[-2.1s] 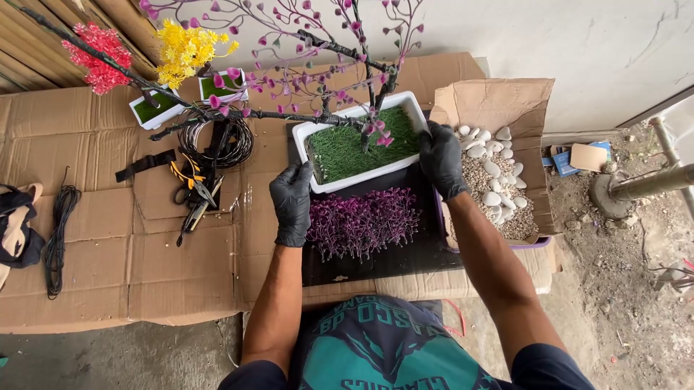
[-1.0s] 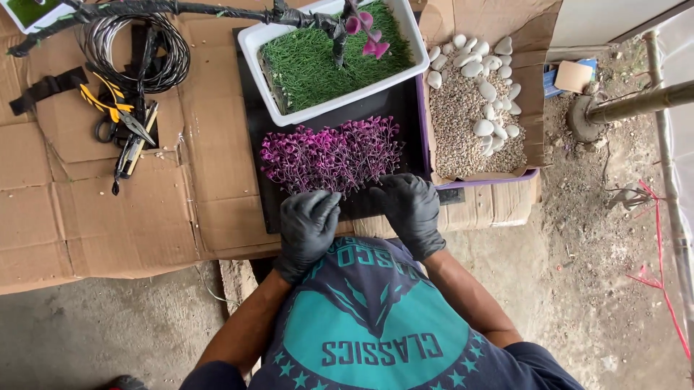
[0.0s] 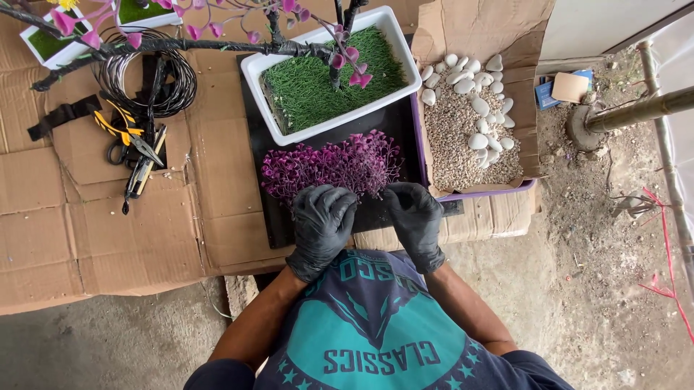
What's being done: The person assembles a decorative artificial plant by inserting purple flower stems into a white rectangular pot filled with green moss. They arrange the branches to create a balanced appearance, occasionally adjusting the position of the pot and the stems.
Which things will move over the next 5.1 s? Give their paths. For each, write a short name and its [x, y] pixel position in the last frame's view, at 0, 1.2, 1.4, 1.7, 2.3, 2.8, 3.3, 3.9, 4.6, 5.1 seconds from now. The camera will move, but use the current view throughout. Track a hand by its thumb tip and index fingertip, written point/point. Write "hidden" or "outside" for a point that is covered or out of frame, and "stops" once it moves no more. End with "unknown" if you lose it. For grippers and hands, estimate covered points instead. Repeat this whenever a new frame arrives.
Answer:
purple flower sprig: hidden hidden hidden [363, 174] [357, 180] [352, 166] [351, 161] [314, 169] [303, 192] [304, 181]
left hand: [356, 205]/[352, 191] [363, 199]/[362, 187] [365, 204]/[363, 192] [363, 191]/[364, 191] [353, 199]/[362, 202] [350, 192]/[350, 197] [357, 198]/[354, 189] [338, 194]/[338, 190] [337, 216]/[347, 199] [330, 195]/[331, 192]
right hand: [386, 192]/[390, 189] [385, 191]/[384, 190] [372, 200]/[372, 199] [360, 206]/[360, 200] [364, 178]/[367, 171] [360, 183]/[360, 178] [369, 185]/[374, 170] [342, 205]/[342, 205] [341, 215]/[340, 220] [347, 202]/[341, 218]

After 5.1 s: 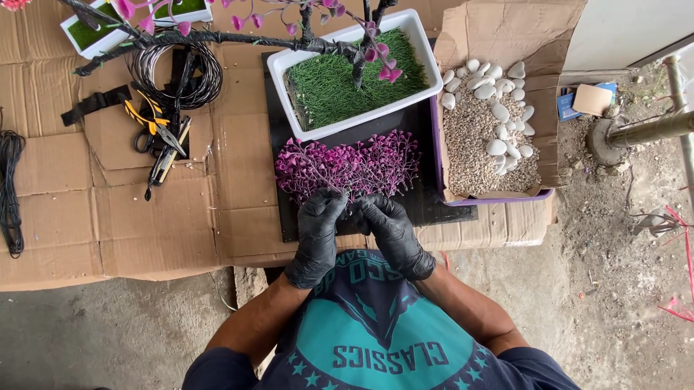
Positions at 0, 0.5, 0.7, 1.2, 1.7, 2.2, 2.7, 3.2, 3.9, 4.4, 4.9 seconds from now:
purple flower sprig: [319, 177] [311, 187] [312, 188] [302, 175] [228, 97] [222, 27] [225, 73] [240, 121] [250, 122] [221, 84] [227, 39]
left hand: [343, 193]/[344, 190] [353, 194]/[349, 191] [348, 198]/[347, 192] [341, 189]/[341, 184] [290, 105]/[269, 89] [295, 29]/[276, 24] [301, 66]/[285, 62] [318, 110]/[291, 90] [327, 109]/[308, 102] [298, 60]/[281, 58] [291, 25]/[284, 28]
right hand: [360, 199]/[353, 215] [348, 197]/[348, 201] [349, 193]/[346, 192] [345, 187]/[345, 183] [363, 177]/[361, 169] [379, 134]/[378, 132] [373, 109]/[375, 106] [311, 116]/[317, 103] [322, 108]/[323, 110] [332, 69]/[328, 61] [338, 54]/[335, 35]

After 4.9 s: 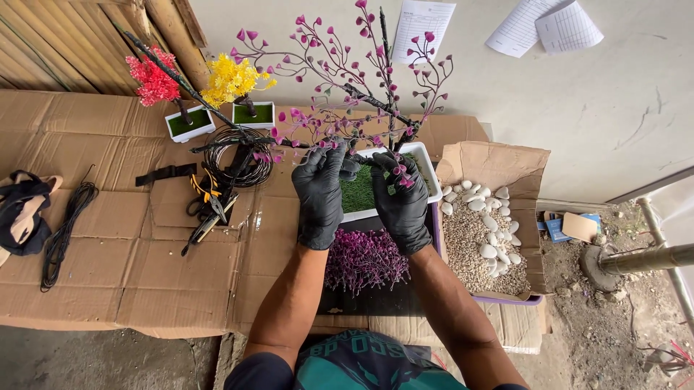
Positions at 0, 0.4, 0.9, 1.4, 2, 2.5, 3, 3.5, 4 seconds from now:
purple flower sprig: [300, 148] [298, 138] [300, 132] [302, 125] [300, 122] [300, 122] [302, 125] [297, 132] [305, 126]
left hand: [344, 146]/[338, 147] [344, 146]/[339, 142] [341, 143]/[338, 138] [342, 142]/[335, 135] [341, 140]/[332, 132] [340, 139]/[330, 133] [336, 138]/[325, 135] [312, 167]/[313, 153] [337, 145]/[333, 145]

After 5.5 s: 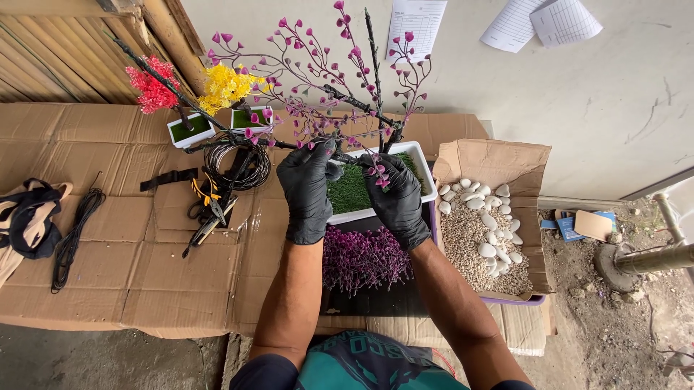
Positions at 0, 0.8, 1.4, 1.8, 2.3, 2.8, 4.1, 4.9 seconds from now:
left hand: [334, 139]/[327, 139] [332, 139]/[326, 140] [335, 141]/[328, 141] [338, 141]/[338, 147] [335, 147]/[335, 142] [336, 150]/[329, 143] [332, 151]/[322, 146] [298, 123]/[279, 112]
right hand: [366, 168]/[364, 159] [366, 168]/[364, 158] [365, 167]/[364, 158] [365, 166]/[366, 157] [342, 158]/[353, 142] [337, 158]/[352, 140] [345, 155]/[359, 147] [300, 139]/[318, 172]

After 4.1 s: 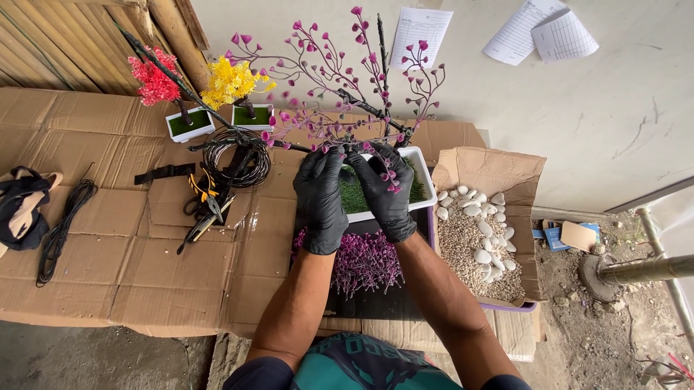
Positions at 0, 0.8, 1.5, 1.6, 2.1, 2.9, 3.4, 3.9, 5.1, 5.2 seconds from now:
left hand: [340, 152]/[329, 146] [309, 122]/[292, 110] [271, 155]/[271, 125] [286, 161]/[275, 135] [284, 135]/[271, 117] [249, 153]/[229, 131] [308, 246]/[305, 238] [340, 159]/[332, 147] [348, 146]/[343, 139] [348, 147]/[342, 139]
right hand: [353, 156]/[367, 149] [312, 138]/[328, 171] [319, 151]/[311, 143] [316, 153]/[311, 143] [335, 207]/[337, 186] [393, 286]/[401, 265] [375, 285]/[379, 275] [380, 287]/[382, 278] [388, 299]/[388, 288] [390, 300]/[390, 289]

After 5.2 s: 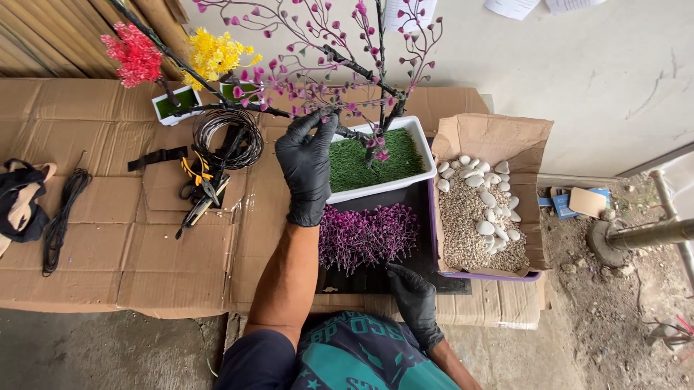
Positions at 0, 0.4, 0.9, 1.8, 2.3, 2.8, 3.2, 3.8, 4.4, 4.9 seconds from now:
purple flower sprig: hidden hidden hidden hidden hidden hidden hidden [399, 238] [341, 181] [307, 177]
left hand: [334, 120]/[328, 112] [328, 120]/[322, 113] [327, 124]/[319, 114] [342, 259]/[339, 248] [378, 277]/[380, 258] [377, 271]/[378, 257] [391, 275]/[392, 258] [386, 274]/[388, 263] [368, 215]/[360, 199] [334, 187]/[337, 184]
right hand: [389, 276]/[389, 265] [390, 280]/[390, 269] [388, 280]/[387, 269] [381, 254]/[381, 247] [382, 268]/[388, 267] [383, 262]/[389, 261] [389, 251]/[393, 252] [402, 256]/[402, 258] [372, 207]/[371, 205] [353, 191]/[352, 187]

